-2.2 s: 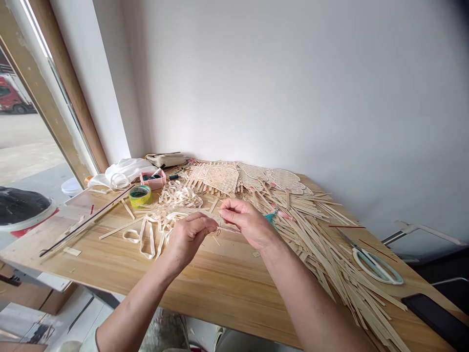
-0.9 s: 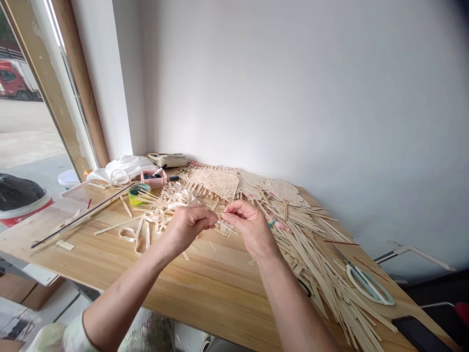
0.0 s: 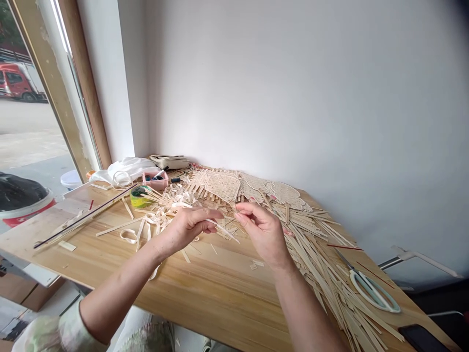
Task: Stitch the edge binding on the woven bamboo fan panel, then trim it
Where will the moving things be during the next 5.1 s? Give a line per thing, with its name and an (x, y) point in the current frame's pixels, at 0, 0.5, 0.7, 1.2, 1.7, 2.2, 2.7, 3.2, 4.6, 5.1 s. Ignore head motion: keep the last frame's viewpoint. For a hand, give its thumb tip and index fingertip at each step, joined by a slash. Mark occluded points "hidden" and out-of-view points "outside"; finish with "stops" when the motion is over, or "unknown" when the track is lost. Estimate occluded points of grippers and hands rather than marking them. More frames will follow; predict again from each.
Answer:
woven bamboo fan panel: (199, 209) (206, 226) (205, 228) (204, 227) (204, 227) (196, 217) (200, 208) (198, 206) (197, 209) (199, 205)
left hand: (216, 223)/(223, 221) (206, 241)/(214, 246) (206, 246)/(215, 250) (205, 245)/(214, 250) (205, 245)/(215, 248) (214, 231)/(223, 241) (220, 223)/(228, 231) (219, 222)/(225, 229) (219, 210)/(224, 215) (217, 208)/(222, 213)
right hand: (237, 213)/(232, 211) (241, 236)/(223, 241) (239, 240)/(226, 246) (234, 239)/(224, 246) (232, 242)/(223, 249) (240, 234)/(231, 243) (241, 222)/(233, 231) (228, 223)/(224, 228) (225, 214)/(221, 219) (225, 218)/(216, 218)

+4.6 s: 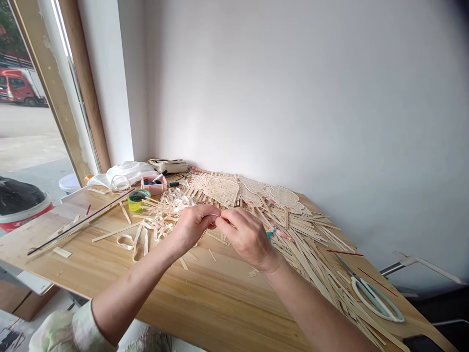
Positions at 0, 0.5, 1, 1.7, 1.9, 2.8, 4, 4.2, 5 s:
woven bamboo fan panel: (194, 215) (196, 210) (206, 213) (215, 219) (216, 219) (227, 217) (221, 217) (221, 217) (218, 221)
left hand: (216, 216)/(222, 221) (214, 214)/(219, 219) (215, 218)/(221, 220) (216, 220)/(221, 221) (216, 220)/(222, 221) (218, 218)/(222, 218) (218, 221)/(223, 222) (217, 221)/(223, 221) (219, 227)/(224, 232)
right hand: (222, 220)/(218, 225) (221, 225)/(213, 225) (229, 226)/(224, 226) (236, 224)/(235, 223) (231, 227)/(229, 228) (247, 226)/(248, 226) (219, 235)/(217, 231) (219, 234)/(217, 232) (226, 239)/(225, 237)

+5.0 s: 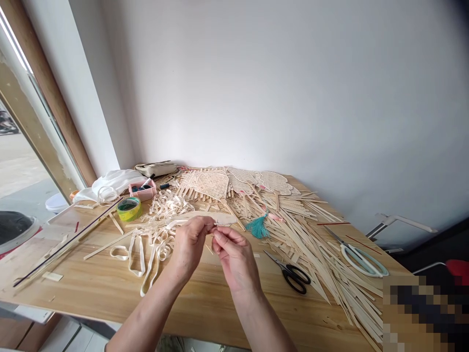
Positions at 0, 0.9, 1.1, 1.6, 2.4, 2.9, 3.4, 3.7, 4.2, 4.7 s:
woven bamboo fan panel: (205, 217) (208, 217) (209, 217) (207, 218) (207, 221) (210, 223) (209, 223) (209, 222) (201, 220) (197, 210)
left hand: (207, 222)/(213, 227) (210, 225)/(216, 228) (211, 225)/(217, 226) (214, 226)/(221, 228) (215, 230)/(221, 231) (215, 232)/(222, 235) (214, 229)/(221, 233) (214, 230)/(220, 233) (214, 226)/(218, 231) (217, 219)/(220, 224)
right hand: (213, 233)/(212, 232) (226, 229)/(218, 228) (228, 238)/(228, 236) (222, 233)/(214, 234) (230, 215)/(227, 222) (222, 211)/(227, 218) (225, 208)/(227, 215) (223, 223)/(224, 214) (222, 219)/(223, 222) (233, 210)/(232, 215)

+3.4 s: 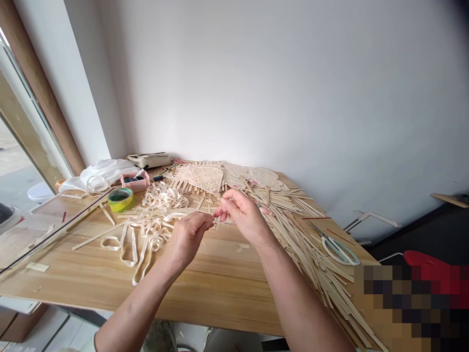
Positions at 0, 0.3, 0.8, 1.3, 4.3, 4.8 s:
woven bamboo fan panel: (202, 215) (202, 215) (194, 212) (191, 202) (186, 251) (186, 251)
left hand: (209, 220)/(215, 224) (208, 221)/(215, 224) (208, 217)/(212, 222) (212, 210)/(215, 216) unknown
right hand: (221, 200)/(222, 207) (217, 215)/(219, 206) (217, 211)/(217, 213) (228, 202)/(227, 207) unknown

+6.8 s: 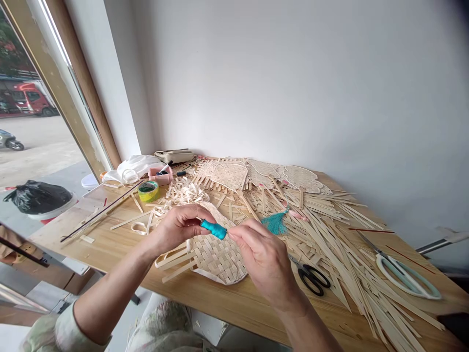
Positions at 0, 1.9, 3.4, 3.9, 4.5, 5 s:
woven bamboo fan panel: (207, 250) (207, 250) (207, 250) (207, 250) (207, 250) (208, 238)

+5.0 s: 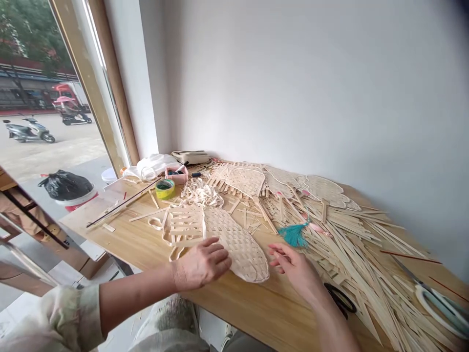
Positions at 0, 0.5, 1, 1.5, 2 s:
woven bamboo fan panel: (220, 240) (249, 171) (274, 219) (308, 237) (323, 263)
cream binding ribbon: (198, 195) (198, 195) (189, 223) (200, 219) (191, 209)
left hand: (226, 265)/(229, 263) (213, 145)/(210, 153) (225, 193)/(223, 193) (229, 190)/(229, 188) (212, 185)/(217, 182)
right hand: (273, 251)/(267, 247) (302, 201)/(315, 179) (304, 197)/(294, 187) (344, 200)/(330, 182) (385, 221)/(356, 198)

